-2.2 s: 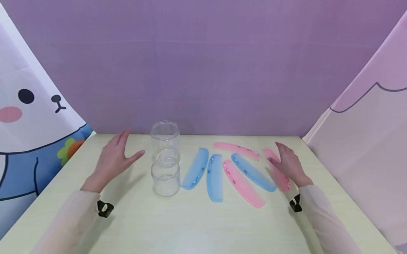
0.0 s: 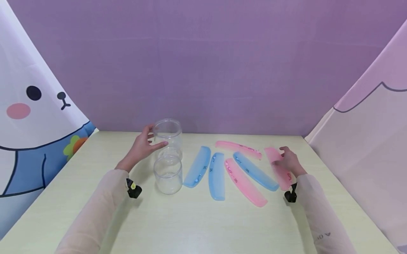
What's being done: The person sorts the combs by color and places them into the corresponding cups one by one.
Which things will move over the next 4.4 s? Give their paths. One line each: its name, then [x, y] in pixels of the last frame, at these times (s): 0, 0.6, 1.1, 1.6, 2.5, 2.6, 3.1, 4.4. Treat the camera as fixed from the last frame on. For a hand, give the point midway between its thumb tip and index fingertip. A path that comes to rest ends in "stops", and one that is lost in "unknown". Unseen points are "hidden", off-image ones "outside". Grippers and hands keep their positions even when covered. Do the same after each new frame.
pink plastic comb: [279, 168] [280, 167] [280, 161] [274, 153] [246, 144] [240, 144] [222, 140] [197, 108]
right hand: [276, 156] [279, 153] [280, 146] [274, 139] [247, 132] [242, 132] [223, 127] [200, 97]

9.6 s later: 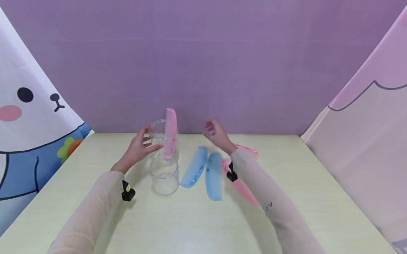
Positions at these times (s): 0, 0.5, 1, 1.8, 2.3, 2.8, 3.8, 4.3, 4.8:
pink plastic comb: [241, 148] [241, 148] [241, 148] [234, 146] [234, 146] [235, 145] [236, 144] [236, 145] [232, 138]
right hand: [203, 128] [217, 140] [229, 143] [232, 146] [232, 146] [231, 145] [233, 143] [232, 142] [230, 136]

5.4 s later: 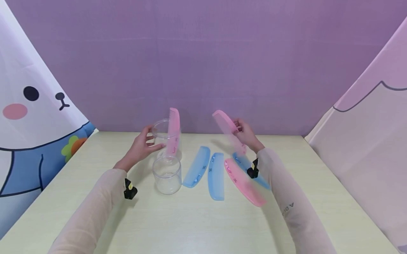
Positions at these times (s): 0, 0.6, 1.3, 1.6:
pink plastic comb: [230, 131] [220, 126] [206, 118] [202, 111]
right hand: [231, 128] [223, 123] [210, 115] [207, 109]

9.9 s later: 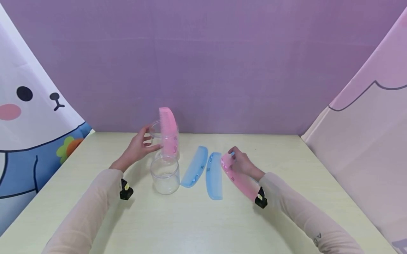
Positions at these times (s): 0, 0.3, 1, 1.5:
pink plastic comb: hidden [240, 177] [238, 166] [231, 150]

